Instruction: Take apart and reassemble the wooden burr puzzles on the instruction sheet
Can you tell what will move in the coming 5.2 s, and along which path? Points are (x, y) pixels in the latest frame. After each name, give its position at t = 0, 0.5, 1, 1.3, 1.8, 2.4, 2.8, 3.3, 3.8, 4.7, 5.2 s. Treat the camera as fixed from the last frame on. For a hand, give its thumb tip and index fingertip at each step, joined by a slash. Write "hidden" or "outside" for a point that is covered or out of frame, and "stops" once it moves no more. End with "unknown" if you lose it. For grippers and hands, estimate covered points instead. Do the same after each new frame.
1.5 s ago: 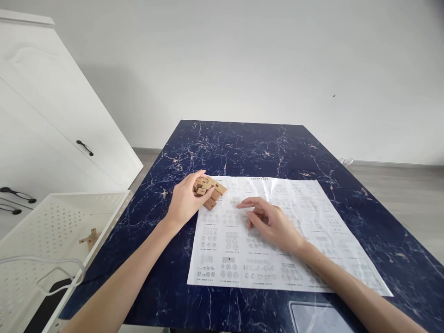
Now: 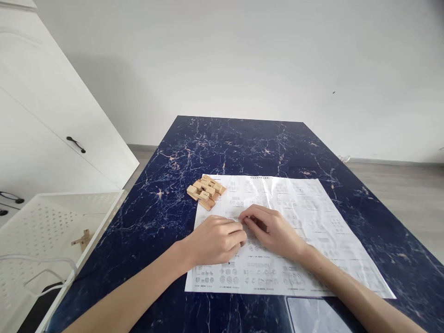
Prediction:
bunch of small notched wooden blocks: (205, 189) (205, 189) (205, 189) (205, 189) (205, 189) (205, 189) (205, 189) (202, 185) (202, 185) (206, 183) (218, 191)
flat slotted wooden puzzle piece: (219, 187) (219, 187) (219, 187) (219, 187) (219, 187) (219, 187) (219, 187) (217, 181) (218, 182) (229, 193) (242, 206)
left hand: (240, 236)/(239, 246) (239, 234)/(238, 244) (239, 233)/(237, 244) (238, 231)/(237, 243) (238, 231)/(237, 242) (234, 221)/(243, 224) (235, 216)/(238, 197) (235, 217)/(236, 195) (237, 226)/(238, 193) (236, 223)/(240, 194) (247, 236)/(251, 205)
right hand: (247, 219)/(239, 222) (248, 218)/(240, 223) (248, 219)/(241, 223) (249, 220)/(240, 224) (249, 220)/(239, 224) (250, 220)/(242, 224) (249, 220)/(239, 222) (249, 220)/(239, 222) (248, 219)/(239, 222) (250, 220)/(240, 223) (254, 208)/(246, 209)

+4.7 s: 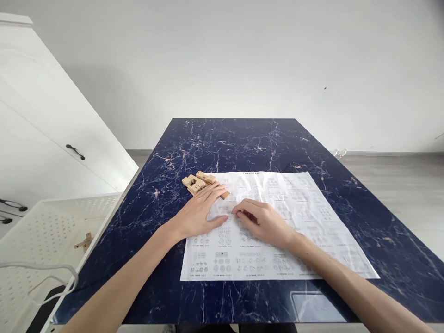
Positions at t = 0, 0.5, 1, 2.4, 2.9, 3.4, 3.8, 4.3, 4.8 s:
bunch of small notched wooden blocks: (198, 181) (208, 188) (207, 185) (205, 181) stops
flat slotted wooden puzzle piece: (220, 190) (232, 200) (234, 205) (242, 203) (243, 201) (244, 200) (244, 200) (243, 194) (249, 183)
flat notched wooden puzzle piece with black mark: hidden hidden (219, 215) (223, 220) (223, 222) (223, 222) (225, 224) (219, 205) (220, 194)
flat slotted wooden puzzle piece: hidden hidden (225, 208) (231, 213) (237, 213) stops
left hand: (228, 217)/(231, 190) (237, 228)/(241, 199) (234, 219)/(237, 195) (239, 227)/(236, 194) (229, 208)/(230, 192) (221, 201)/(223, 194) (230, 211)/(224, 215) (216, 191)/(212, 214) (225, 202)/(229, 202)
right hand: (240, 214)/(231, 217) (243, 202)/(237, 204) (245, 199)/(240, 201) (244, 206)/(239, 199) (244, 205)/(241, 199) (244, 203)/(243, 197) (244, 203)/(243, 199) (246, 197)/(243, 197) (251, 188)/(244, 186)

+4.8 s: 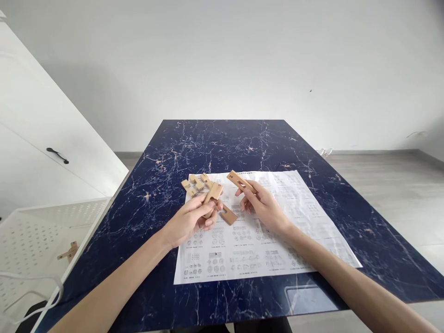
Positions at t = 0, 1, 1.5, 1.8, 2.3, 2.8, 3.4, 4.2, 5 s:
flat slotted wooden puzzle piece: (241, 183) (231, 192) (230, 192) (229, 193) (230, 194) (230, 193) (230, 193) (230, 197) (228, 199)
flat notched wooden puzzle piece with black mark: (212, 195) (221, 202) (221, 204) (221, 205) (220, 205) (220, 206) stops
left hand: (218, 203)/(222, 203) (225, 208)/(226, 216) (226, 210)/(227, 219) (225, 209)/(227, 220) (224, 210)/(229, 215) (224, 211)/(227, 219) (224, 211)/(227, 217) (225, 210)/(225, 224) (225, 212)/(224, 227)
right hand: (243, 188)/(236, 187) (237, 202)/(225, 187) (237, 204)/(225, 187) (237, 206)/(224, 187) (237, 207)/(224, 187) (237, 204)/(224, 187) (237, 207)/(224, 188) (237, 208)/(223, 191) (236, 211)/(222, 193)

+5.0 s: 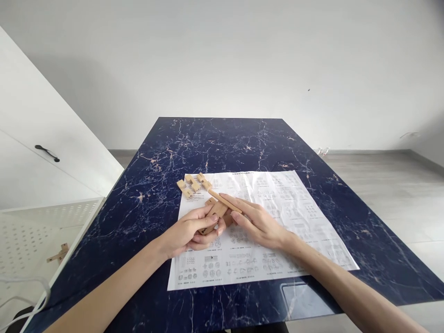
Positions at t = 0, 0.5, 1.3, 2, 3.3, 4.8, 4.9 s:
flat slotted wooden puzzle piece: (225, 201) (233, 188) (231, 190) (224, 200) (226, 196) (229, 197) (230, 197)
flat notched wooden puzzle piece with black mark: (216, 212) (222, 201) (221, 202) (225, 200) (225, 198) (227, 204) (227, 204)
left hand: (222, 215)/(220, 230) (222, 207)/(227, 214) (223, 208)/(223, 219) (226, 206)/(224, 219) (228, 206)/(231, 218) (231, 213)/(231, 226) (231, 213)/(231, 226)
right hand: (233, 214)/(219, 195) (242, 199)/(231, 183) (238, 203)/(227, 185) (233, 210)/(220, 196) (237, 202)/(231, 195) stops

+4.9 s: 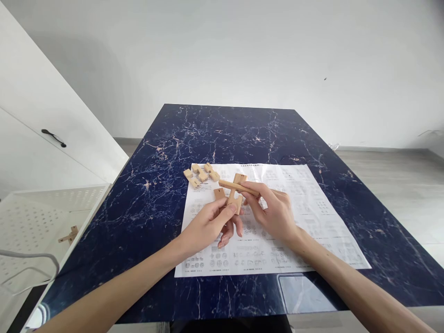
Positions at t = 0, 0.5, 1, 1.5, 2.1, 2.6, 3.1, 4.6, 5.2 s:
flat slotted wooden puzzle piece: (239, 188) (239, 188) (238, 196) (235, 200) (233, 203) (230, 192) (222, 182) (228, 189) (233, 195)
flat notched wooden puzzle piece with black mark: (237, 194) (239, 195) (238, 208) (237, 213) (232, 216) (224, 204) (217, 194) (221, 202) (225, 209)
flat slotted wooden puzzle piece: (220, 195) (220, 195) (220, 195) (220, 195) (220, 195) (220, 195) (220, 195) (261, 192) (239, 186)
left hand: (241, 204)/(240, 217) (241, 203)/(238, 215) (231, 195)/(228, 180) (233, 198)/(235, 188) (235, 199)/(235, 191) (225, 187)/(227, 182) (215, 179)/(218, 175) (220, 185)/(224, 179) (227, 189)/(230, 183)
right hand: (247, 193)/(241, 186) (248, 194)/(242, 188) (245, 200)/(238, 194) (243, 205)/(236, 197) (239, 208)/(230, 200) (249, 189)/(245, 184) (228, 223)/(221, 210) (262, 175)/(258, 192) (249, 188)/(237, 184)

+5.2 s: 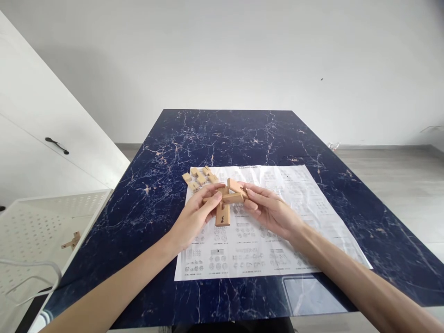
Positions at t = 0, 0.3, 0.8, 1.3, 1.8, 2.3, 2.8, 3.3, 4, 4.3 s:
flat slotted wooden puzzle piece: (230, 198) (229, 197) (229, 197) (225, 194) (224, 217) (230, 224) (235, 222) (241, 206) (299, 162) (302, 168)
flat notched wooden puzzle piece with black mark: (223, 212) (222, 211) (224, 213) (221, 215) (214, 227) (218, 230) (227, 240) (236, 221) (294, 156) (296, 165)
flat slotted wooden puzzle piece: (237, 189) (240, 189) (240, 191) (235, 195) (216, 215) (212, 215) (216, 222) (221, 212) (292, 162) (294, 172)
left hand: (225, 192)/(228, 186) (224, 191)/(227, 186) (224, 194)/(228, 189) (221, 192)/(226, 186) (221, 194)/(222, 193) (219, 190)/(233, 198) (227, 201)/(244, 206) (221, 188)/(236, 193) (220, 194)/(226, 195) (220, 196)/(223, 201)
right hand: (246, 190)/(234, 187) (248, 190)/(239, 188) (246, 195)/(237, 193) (240, 194)/(240, 210) (230, 214)/(230, 224) (230, 215)/(227, 223) (234, 218)/(233, 230) (243, 208)/(244, 225) (300, 159)/(308, 167) (312, 157)/(320, 168)

